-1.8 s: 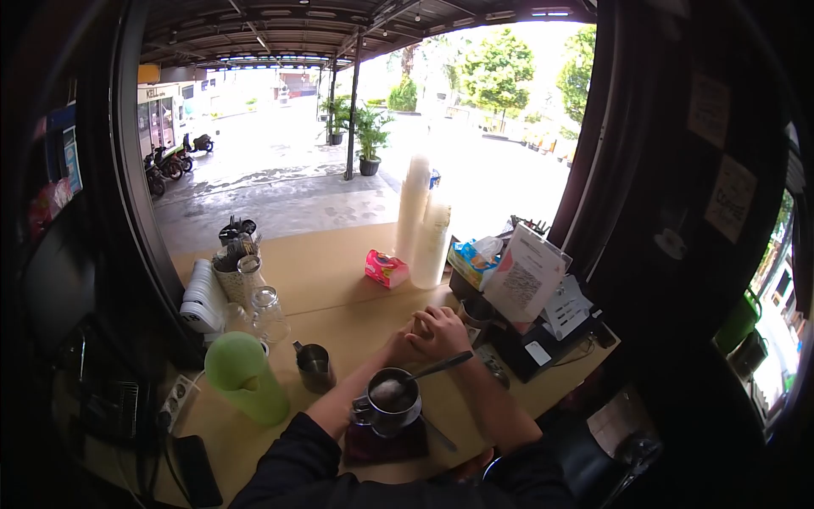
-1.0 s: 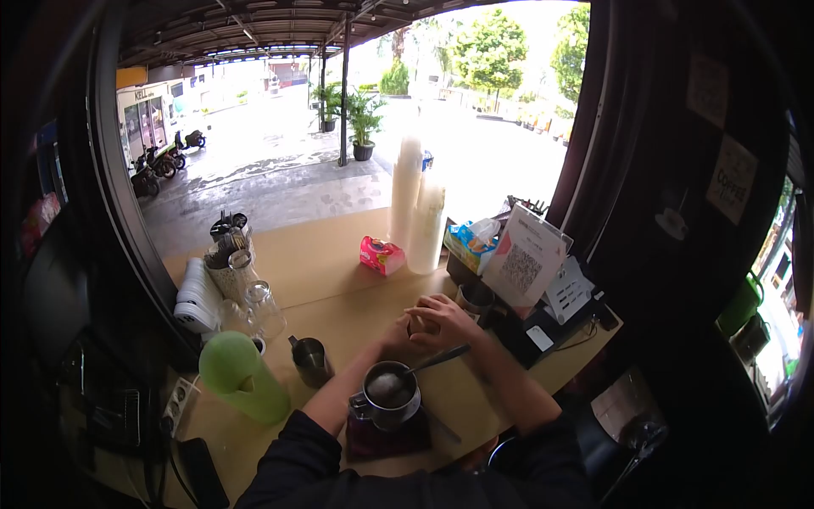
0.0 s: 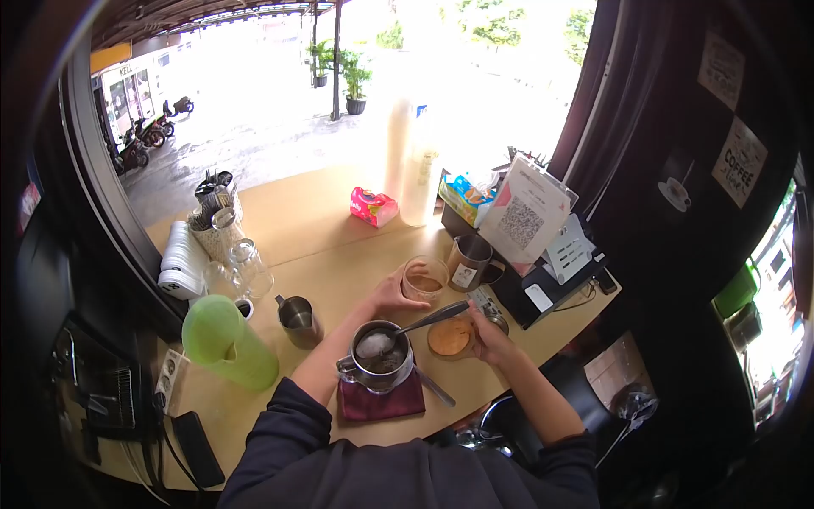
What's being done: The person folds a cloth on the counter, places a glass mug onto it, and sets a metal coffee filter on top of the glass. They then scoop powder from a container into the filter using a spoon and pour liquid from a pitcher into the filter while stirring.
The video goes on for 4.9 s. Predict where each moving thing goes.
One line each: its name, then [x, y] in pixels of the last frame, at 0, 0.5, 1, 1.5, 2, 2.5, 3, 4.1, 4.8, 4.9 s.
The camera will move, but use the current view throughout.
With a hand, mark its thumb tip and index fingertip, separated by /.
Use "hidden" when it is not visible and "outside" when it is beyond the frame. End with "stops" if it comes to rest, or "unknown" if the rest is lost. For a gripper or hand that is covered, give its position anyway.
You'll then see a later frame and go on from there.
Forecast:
shiny silver spoon: [434, 387] [434, 387] [434, 387] [431, 385] [428, 379] [473, 316] [455, 271] [446, 274] [451, 282] [452, 283]
right hand: [473, 302]/[449, 314] [435, 355]/[449, 305] [437, 343]/[451, 318] [425, 387]/[440, 378] [432, 390]/[440, 384] [484, 333]/[482, 329] [473, 274]/[464, 277] [456, 260]/[453, 270] [472, 279]/[465, 284] [476, 282]/[467, 286]

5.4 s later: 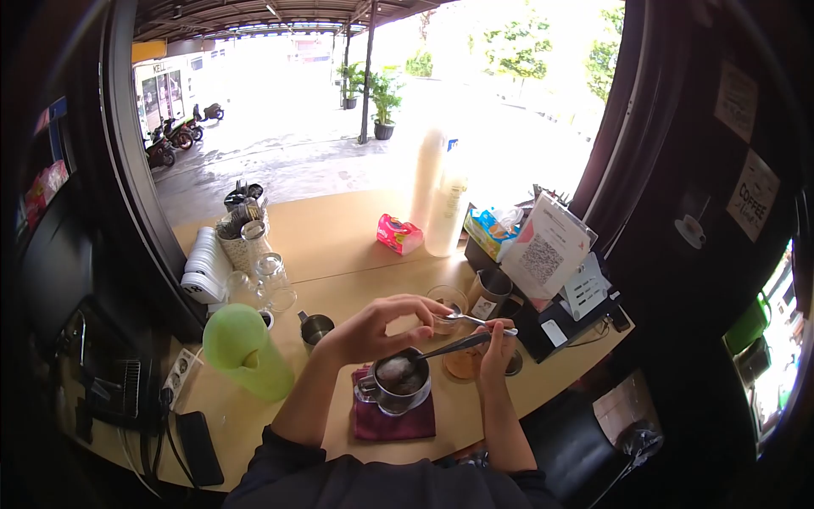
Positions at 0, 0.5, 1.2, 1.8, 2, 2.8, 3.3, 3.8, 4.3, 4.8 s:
shiny silver spoon: [473, 319] [476, 318] [478, 366] [437, 384] [432, 383] [428, 387] [503, 320] [460, 310] stops
dark metal spoon: [444, 350] [438, 338] [426, 324] [426, 325] [425, 326] [416, 325] [409, 311] stops
left hand: [428, 330]/[436, 328] [425, 358]/[444, 351] [407, 345]/[429, 336] [410, 345]/[426, 335] [409, 345]/[426, 333] [407, 339]/[423, 330] [399, 329]/[416, 318] stops
right hand: [499, 322]/[488, 325] [503, 321]/[493, 323] [534, 378]/[514, 367] [438, 405]/[444, 399] [435, 404]/[435, 395] [435, 407]/[433, 398] [554, 318]/[534, 324] [463, 302]/[467, 309] [451, 314]/[458, 315] [464, 310]/[464, 316]

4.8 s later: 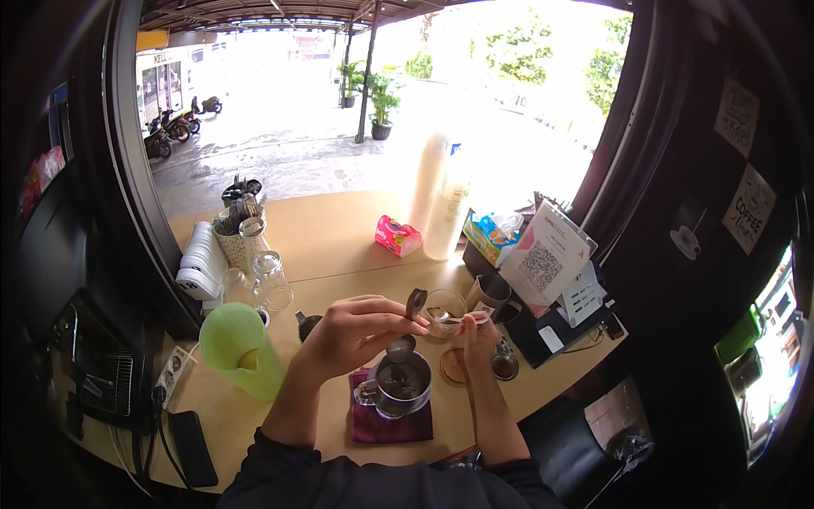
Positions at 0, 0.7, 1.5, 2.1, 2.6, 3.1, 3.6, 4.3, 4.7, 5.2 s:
shiny silver spoon: [460, 319] [460, 320] [488, 344] [446, 389] [438, 396] [436, 393] [487, 315] [468, 317] [462, 322] [462, 322]
dark metal spoon: [410, 318] [407, 318] [399, 308] [399, 310] [400, 313] [400, 315] [406, 317] [414, 323] [425, 330] [432, 342]
left hand: [407, 333]/[421, 328] [408, 333]/[421, 328] [400, 324]/[415, 314] [398, 321]/[410, 315] [400, 324]/[412, 319] [402, 330]/[414, 319] [403, 331]/[417, 325] [414, 335]/[426, 331] [421, 344]/[436, 339] [422, 354]/[435, 349]
right hand: [464, 315]/[464, 320] [480, 312]/[471, 322] [550, 333]/[520, 345] [484, 408]/[462, 393] [460, 421]/[449, 404] [471, 413]/[455, 398] [523, 309]/[506, 320] [489, 315]/[497, 310] [495, 336]/[505, 319] [434, 344]/[436, 334]

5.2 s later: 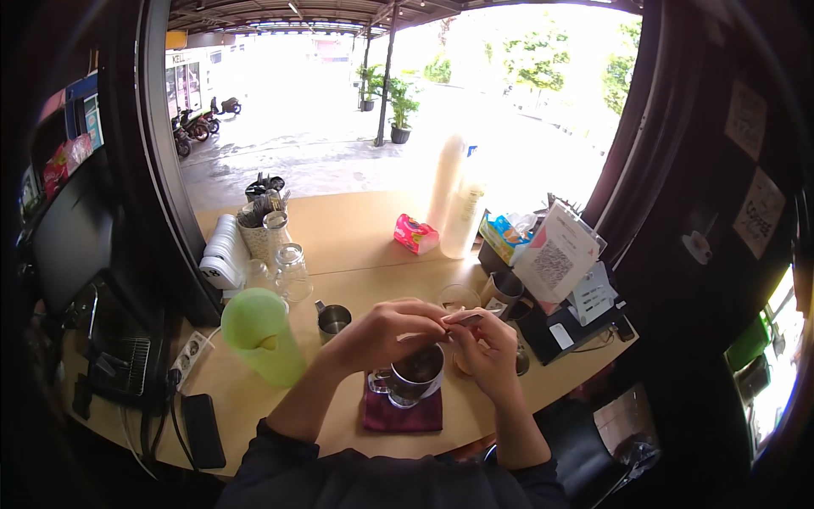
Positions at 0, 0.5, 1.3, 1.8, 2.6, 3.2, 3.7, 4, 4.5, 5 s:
dark metal spoon: [445, 326] [464, 349] [461, 354] [468, 352] [472, 349] [480, 345] [473, 343] [469, 344] [467, 344] [447, 355]
small steel pitcher: [333, 323] [333, 323] [339, 331] [357, 319] [381, 300] [384, 309] stops
left hand: [436, 336]/[448, 332] [348, 350]/[308, 320] [359, 349]/[328, 315] [378, 345]/[347, 303] [396, 331]/[366, 281] [398, 339]/[373, 289] stops
right hand: [447, 328]/[450, 318] [475, 347]/[477, 340] [471, 353]/[472, 347] [480, 351]/[482, 343] [487, 347]/[487, 340] [498, 343]/[497, 336] [491, 342]/[489, 336] [489, 343]/[487, 337] [485, 343]/[485, 336] [446, 355]/[450, 348]

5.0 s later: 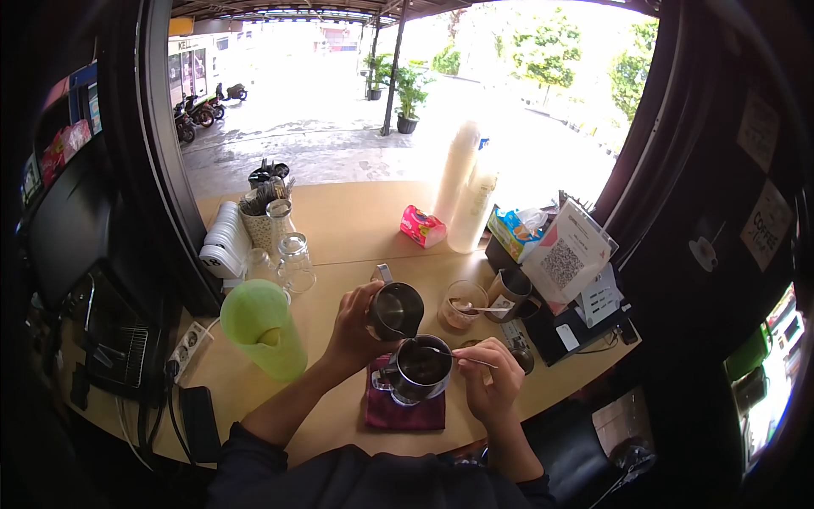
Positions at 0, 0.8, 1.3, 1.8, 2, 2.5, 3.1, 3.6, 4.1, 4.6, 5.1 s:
dark metal spoon: [457, 358] [453, 357] [468, 352] [477, 350] [478, 345] [477, 342] [465, 344] [467, 349] [442, 365] [446, 365] [479, 353]
right hand: [455, 357]/[461, 350] [452, 355]/[456, 349] [477, 351]/[475, 345] [518, 339]/[504, 325] [526, 333]/[513, 313] [518, 331]/[508, 313] [491, 334]/[484, 320] [490, 346]/[490, 332] [431, 381]/[441, 370] [435, 375]/[443, 364] [501, 358]/[499, 348]

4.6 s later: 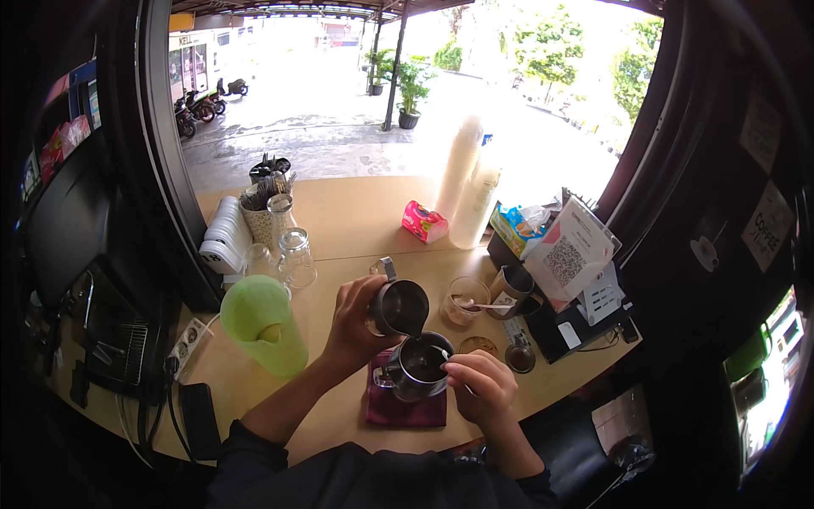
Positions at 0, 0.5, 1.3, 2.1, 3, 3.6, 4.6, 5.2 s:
dark metal spoon: [449, 363] [483, 351] [463, 354] stops
right hand: [438, 373]/[446, 362] [505, 357]/[503, 346] [480, 351]/[471, 335] [482, 351]/[477, 336] [481, 351]/[471, 334] [478, 353]/[470, 334] [484, 349]/[474, 333] [486, 348]/[478, 334]

